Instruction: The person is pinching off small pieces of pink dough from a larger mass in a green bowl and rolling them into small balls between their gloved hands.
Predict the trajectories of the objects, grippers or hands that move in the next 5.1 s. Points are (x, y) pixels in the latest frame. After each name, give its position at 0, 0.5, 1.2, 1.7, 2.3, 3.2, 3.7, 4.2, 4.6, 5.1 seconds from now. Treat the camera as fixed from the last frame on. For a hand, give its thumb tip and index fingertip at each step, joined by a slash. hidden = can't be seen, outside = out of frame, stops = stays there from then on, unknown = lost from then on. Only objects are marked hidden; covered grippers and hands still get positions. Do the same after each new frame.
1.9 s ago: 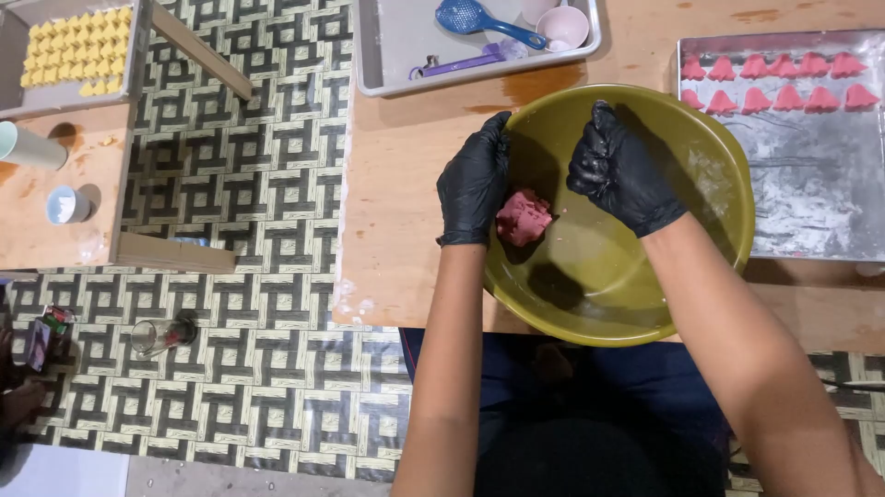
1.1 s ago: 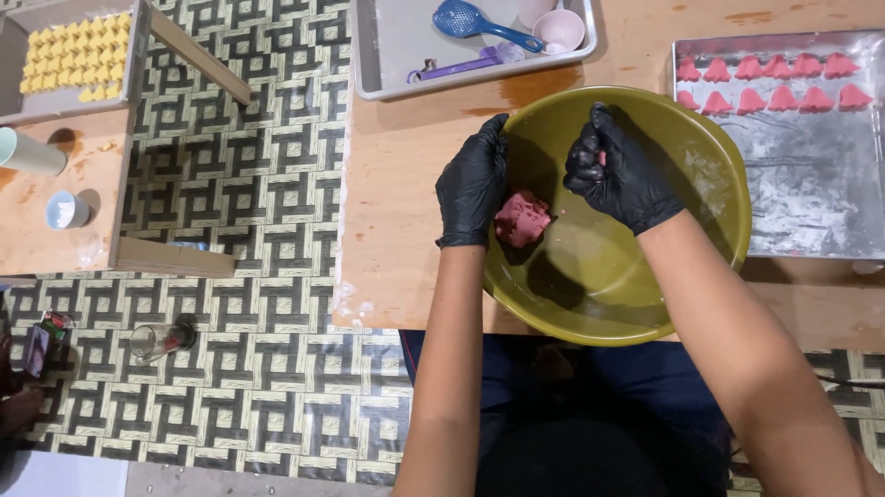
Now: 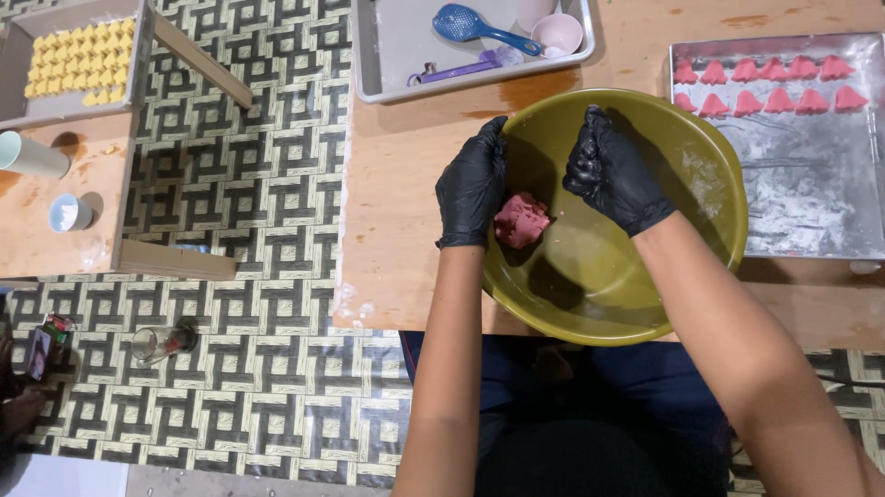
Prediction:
small pink dough ball: (577, 138) (584, 139) (569, 147) (578, 141) (589, 134) (587, 138) (592, 162) (599, 145) (589, 130) (604, 128)
right hand: (588, 104)/(583, 152) (595, 110)/(558, 126) (569, 119)/(569, 147) (616, 97)/(610, 146) (589, 114)/(563, 115) (590, 115)/(568, 121) (584, 112)/(583, 153) (598, 106)/(590, 124) (592, 109)/(580, 108) (594, 110)/(586, 114)

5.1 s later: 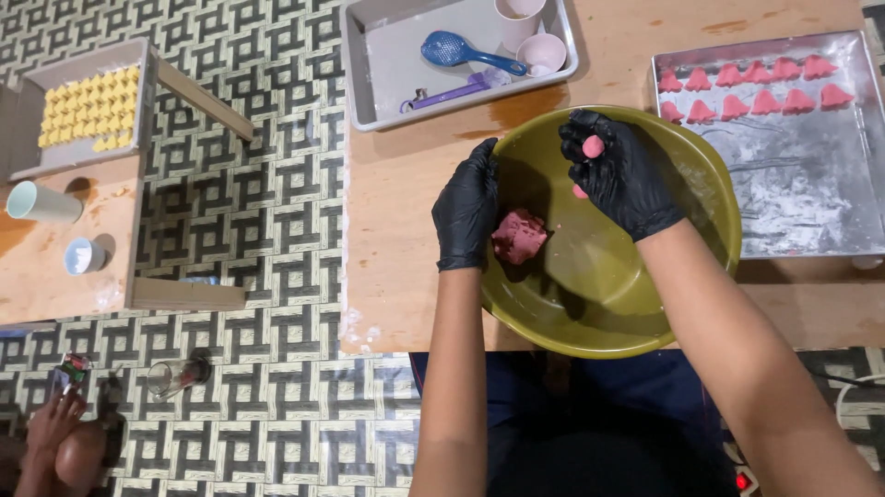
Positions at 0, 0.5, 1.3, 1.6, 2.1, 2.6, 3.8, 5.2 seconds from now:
small pink dough ball: (592, 146) (607, 138) (604, 146) (603, 143) (604, 141) (584, 186) stops
right hand: (581, 130)/(573, 134) (606, 116)/(593, 137) (604, 120)/(581, 145) (607, 116)/(575, 142) (594, 128)/(579, 136) (574, 158)/(572, 153) (522, 209)/(528, 207) (532, 205)/(528, 204)

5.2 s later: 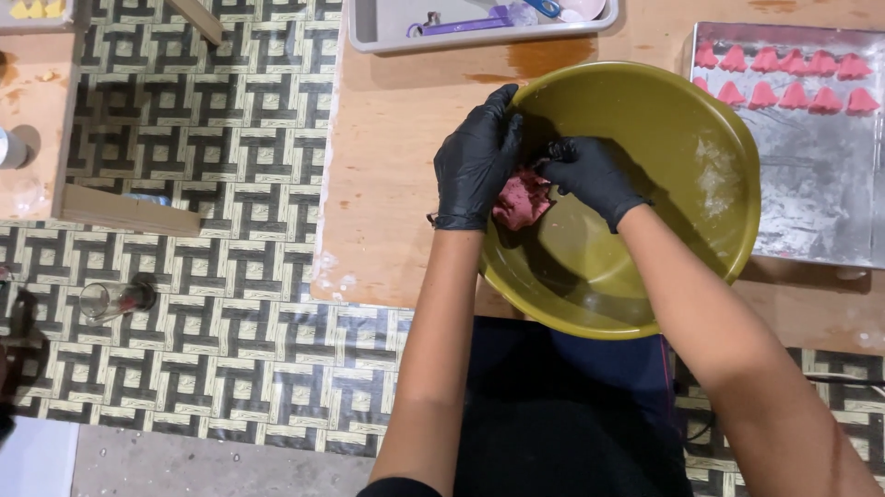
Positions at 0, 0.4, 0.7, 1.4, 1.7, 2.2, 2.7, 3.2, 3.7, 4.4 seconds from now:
small pink dough ball: hidden (554, 171) (552, 177) (560, 166) (571, 181) (564, 198) (553, 184) (546, 179) (547, 178) (547, 161)
right hand: (539, 169)/(535, 167) (545, 176)/(545, 176) (548, 181)/(560, 183) (560, 166)/(571, 176) (579, 181)/(586, 182) (567, 206)/(565, 208) (557, 179)/(573, 185) (538, 187)/(557, 187) (548, 186)/(554, 178) (560, 157)/(543, 146)

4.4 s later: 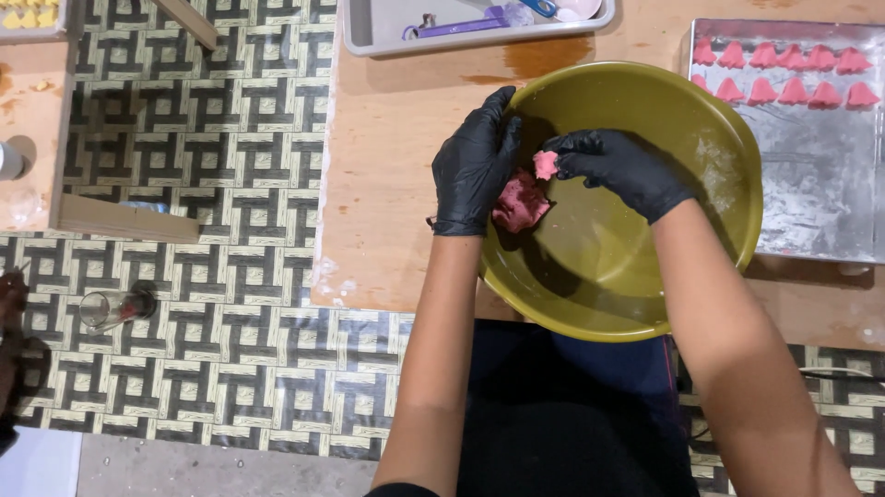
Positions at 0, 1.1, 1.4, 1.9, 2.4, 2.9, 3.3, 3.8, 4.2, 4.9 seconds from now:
small pink dough ball: (545, 164) (565, 140) (570, 133) (568, 136) (565, 139) (564, 131) (562, 123) (564, 116) (566, 111) (590, 111)
right hand: (558, 160)/(541, 149) (621, 76)/(619, 141) (581, 116)/(563, 126) (624, 83)/(622, 137) (586, 110)/(564, 112) (600, 87)/(597, 146) (570, 108)/(556, 105) (640, 75)/(632, 134) (577, 105)/(567, 79) (614, 82)/(603, 138)

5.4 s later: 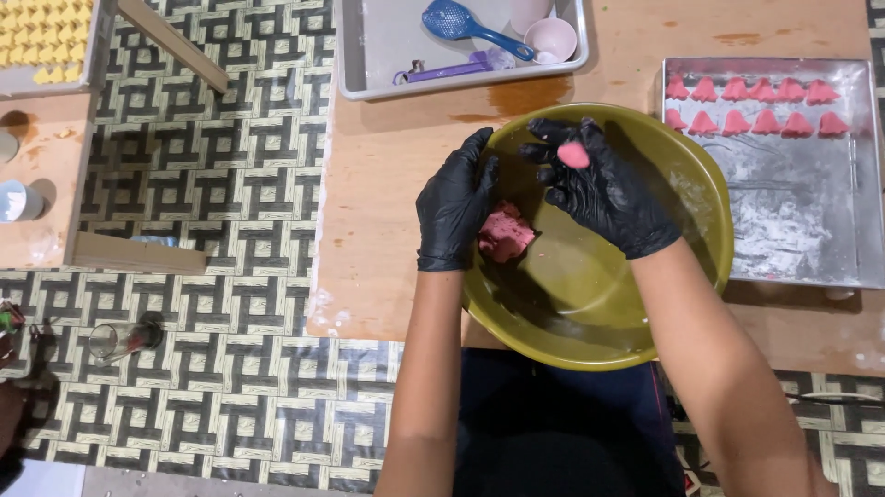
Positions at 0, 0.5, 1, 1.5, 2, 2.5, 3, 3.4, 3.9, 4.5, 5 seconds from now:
large lump of pink dough: (505, 232) (505, 232) (505, 232) (505, 232) (505, 232) (505, 232) (505, 232) (505, 232) (505, 232) (509, 247) (512, 260)
small pink dough ball: (573, 155) (577, 155) (582, 156) (580, 155) (591, 162) (573, 156) (603, 157) (597, 185) (581, 206) stops
right hand: (578, 119)/(541, 127) (566, 133)/(561, 187) (596, 126)/(554, 132) (553, 166)/(564, 154) (591, 128)/(598, 158) (575, 142)/(564, 133) (613, 128)/(581, 150) (576, 191)/(578, 181) (569, 165)/(564, 157) (509, 267)/(519, 255) (489, 234)/(498, 226)

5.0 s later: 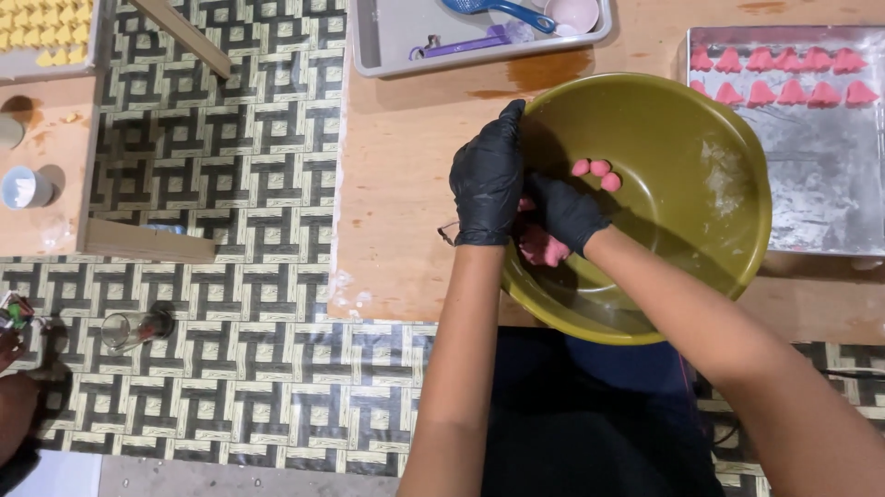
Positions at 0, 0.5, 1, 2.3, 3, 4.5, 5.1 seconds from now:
large lump of pink dough: (539, 237) (537, 236) (533, 235) (543, 216) (539, 233) (526, 223) (530, 205)
left hand: (507, 137)/(516, 102) (506, 140)/(518, 101) (507, 137)/(516, 101) (521, 156)/(518, 102) (510, 143)/(518, 101) (508, 149)/(516, 102) (519, 160)/(516, 103)
right hand: (515, 212)/(523, 204) (548, 277)/(534, 220) (517, 223)/(526, 220) (565, 151)/(563, 175) (552, 261)/(560, 215) (530, 207)/(535, 205) (537, 203)/(528, 197)

